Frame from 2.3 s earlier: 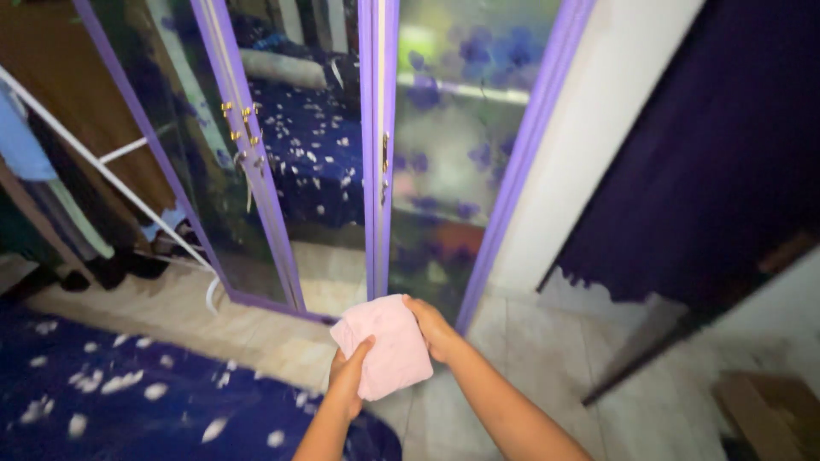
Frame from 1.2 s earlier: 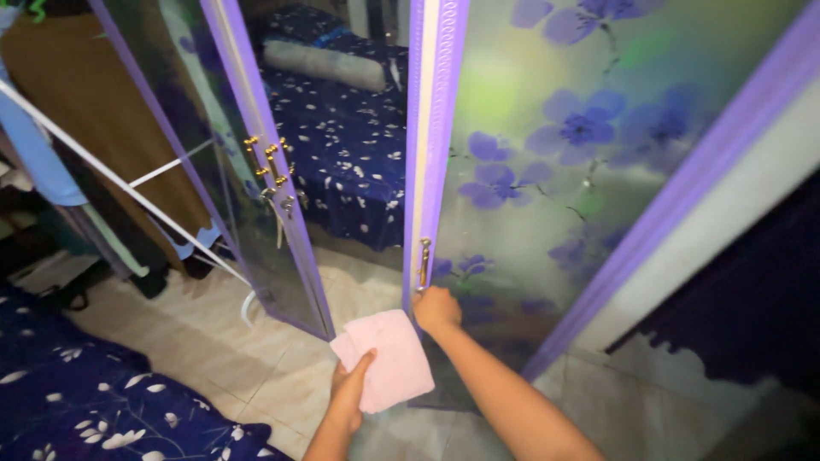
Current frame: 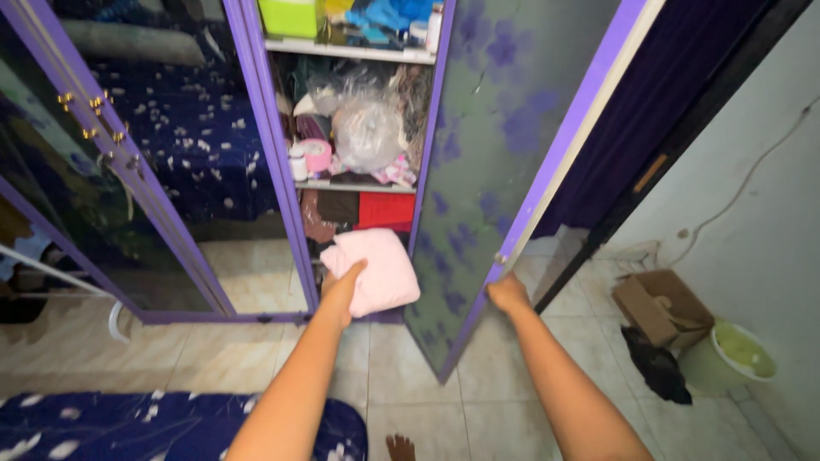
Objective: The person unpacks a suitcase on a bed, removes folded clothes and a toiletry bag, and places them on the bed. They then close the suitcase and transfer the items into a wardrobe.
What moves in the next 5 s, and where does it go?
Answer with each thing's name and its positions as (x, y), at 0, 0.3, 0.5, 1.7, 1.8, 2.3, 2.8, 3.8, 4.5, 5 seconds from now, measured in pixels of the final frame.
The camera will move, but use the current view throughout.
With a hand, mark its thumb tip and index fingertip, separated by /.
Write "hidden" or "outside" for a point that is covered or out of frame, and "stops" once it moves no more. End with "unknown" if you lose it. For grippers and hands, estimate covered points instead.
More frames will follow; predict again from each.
folded pale pink cloth: (373, 270) (382, 280) (384, 287) (386, 264) (387, 255) (395, 230) hidden hidden hidden hidden
purple-framed floral glass wardrobe door: (502, 179) (528, 177) stops
left hand: (366, 261)/(359, 253) (375, 272)/(365, 262) (378, 277)/(356, 273) (380, 261)/(371, 254) (382, 255)/(374, 250) (382, 234)/(369, 230) (388, 204)/(388, 203) (386, 222)/(381, 202) (355, 284)/(338, 258) (290, 416)/(253, 394)
right hand: (488, 286)/(495, 279) (443, 268)/(443, 263) (409, 280)/(420, 253) (406, 265)/(401, 259) (407, 257)/(402, 247) (408, 231)/(413, 221) (424, 173)/(425, 170) (400, 213)/(401, 204) (376, 266)/(374, 258) (295, 379)/(284, 366)

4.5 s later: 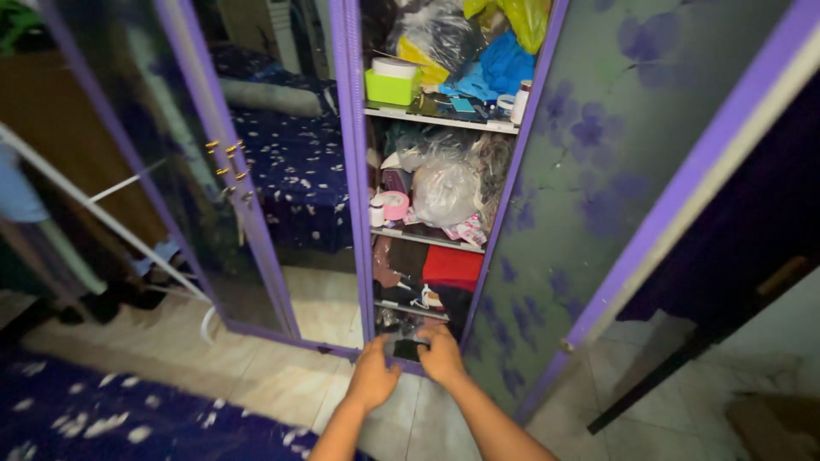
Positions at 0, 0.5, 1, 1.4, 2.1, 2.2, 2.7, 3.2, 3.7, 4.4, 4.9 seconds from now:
left hand: (396, 366)/(383, 335) outside unknown
right hand: (421, 347)/(420, 338) outside/(308, 452) unknown

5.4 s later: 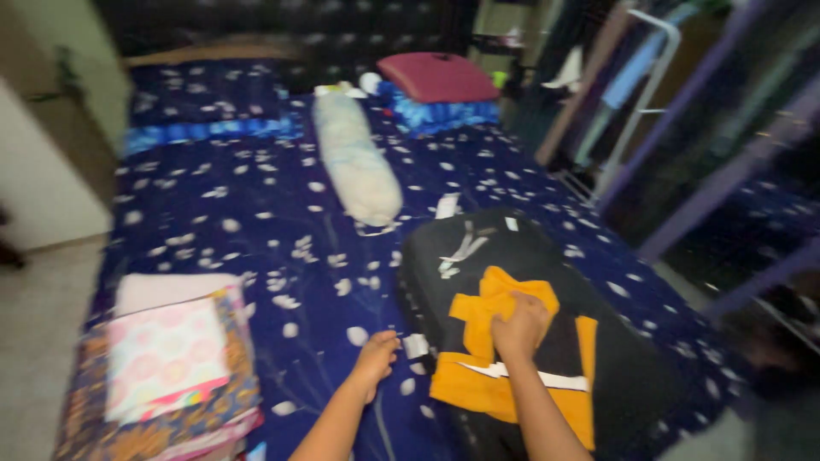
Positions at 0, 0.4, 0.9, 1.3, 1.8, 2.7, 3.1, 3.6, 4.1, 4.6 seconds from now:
yellow and black polo shirt: (519, 355) (489, 343) stops
folded white cloth with pink circles: (167, 359) (167, 359) (157, 359) (155, 365) (315, 345) (156, 392) (151, 393) (134, 392) (268, 346) (671, 401)
folded blue cloth with orange flowers: (173, 416) (173, 416) (173, 416) (173, 416) (173, 416) (173, 416) outside outside (189, 401) (662, 403)
left hand: (395, 343)/(396, 336) (184, 372)/(159, 371) (154, 381)/(134, 380) (151, 395)/(166, 379) (290, 354)/(301, 351) (152, 406)/(110, 408) (152, 411)/(83, 432) (126, 407)/(128, 406) (234, 335)/(262, 339) (608, 353)/(600, 351)
right hand: (500, 317)/(514, 295) (274, 337)/(275, 322) (194, 363)/(209, 356) (198, 360)/(195, 361) (347, 344)/(341, 339) (192, 390)/(214, 362) (184, 390)/(231, 366) (181, 388)/(193, 377) (306, 347)/(308, 300) (682, 415)/(694, 357)

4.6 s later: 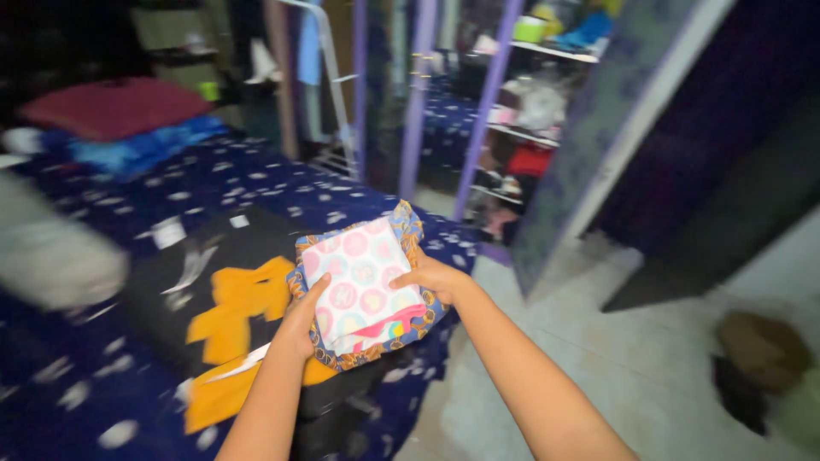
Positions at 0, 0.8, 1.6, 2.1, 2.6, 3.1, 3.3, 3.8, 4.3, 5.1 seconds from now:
folded white cloth with pink circles: (364, 284) (509, 191) (528, 153) (529, 156) (522, 163) (536, 159) (538, 162) (537, 154) (554, 139) (554, 139)
folded blue cloth with orange flowers: (369, 289) (509, 197) (527, 160) (529, 160) (521, 164) (531, 171) (534, 175) (532, 168) (552, 153) (552, 153)
left hand: (330, 278)/(338, 280) (490, 181)/(492, 190) (506, 149)/(504, 156) (501, 165)/(492, 166) (503, 170)/(497, 165) (535, 151)/(528, 143) (537, 157)/(537, 151) (526, 159)/(520, 154) (503, 180)/(501, 168) (435, 197)/(413, 174)
right hand: (392, 288)/(396, 246) (525, 211)/(537, 198) (539, 176)/(545, 170) (540, 179)/(547, 174) (532, 181)/(545, 178) (554, 163)/(566, 160) (555, 165)/(566, 161) (548, 164)/(555, 161) (535, 179)/(537, 170) (457, 185)/(448, 169)

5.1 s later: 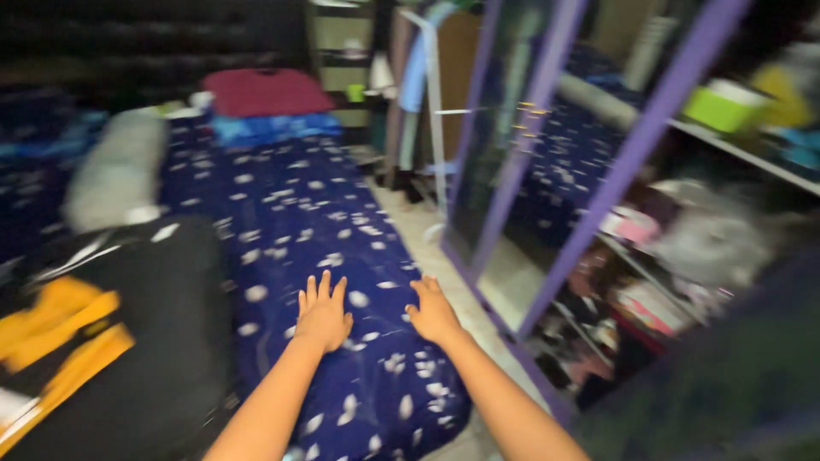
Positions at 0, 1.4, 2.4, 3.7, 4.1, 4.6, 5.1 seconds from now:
yellow and black polo shirt: (54, 359) (76, 372) (269, 360) (562, 345) (598, 338) (631, 335) (636, 340)
left hand: (349, 316)/(341, 276) outside (212, 309)/(254, 335) (541, 311)/(548, 309) (575, 304)/(581, 300) (620, 285)/(616, 277) (633, 301)/(627, 289)
right hand: (409, 309)/(414, 282) (132, 360)/(136, 355) (340, 356)/(332, 355) (609, 376)/(626, 369) (646, 368)/(664, 367) (692, 350)/(701, 350) (681, 338)/(692, 338)

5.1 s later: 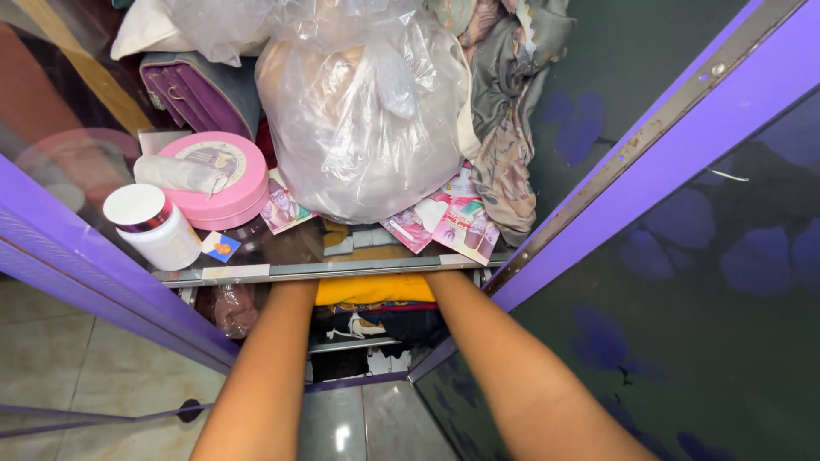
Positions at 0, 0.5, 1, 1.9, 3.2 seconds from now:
yellow and black polo shirt: (372, 275) (355, 271) (298, 281) (298, 281) hidden
left hand: (324, 220)/(303, 206) (326, 265)/(307, 238) outside/(198, 444) unknown
right hand: (400, 214)/(407, 200) (387, 263)/(403, 235) outside/(357, 414) unknown

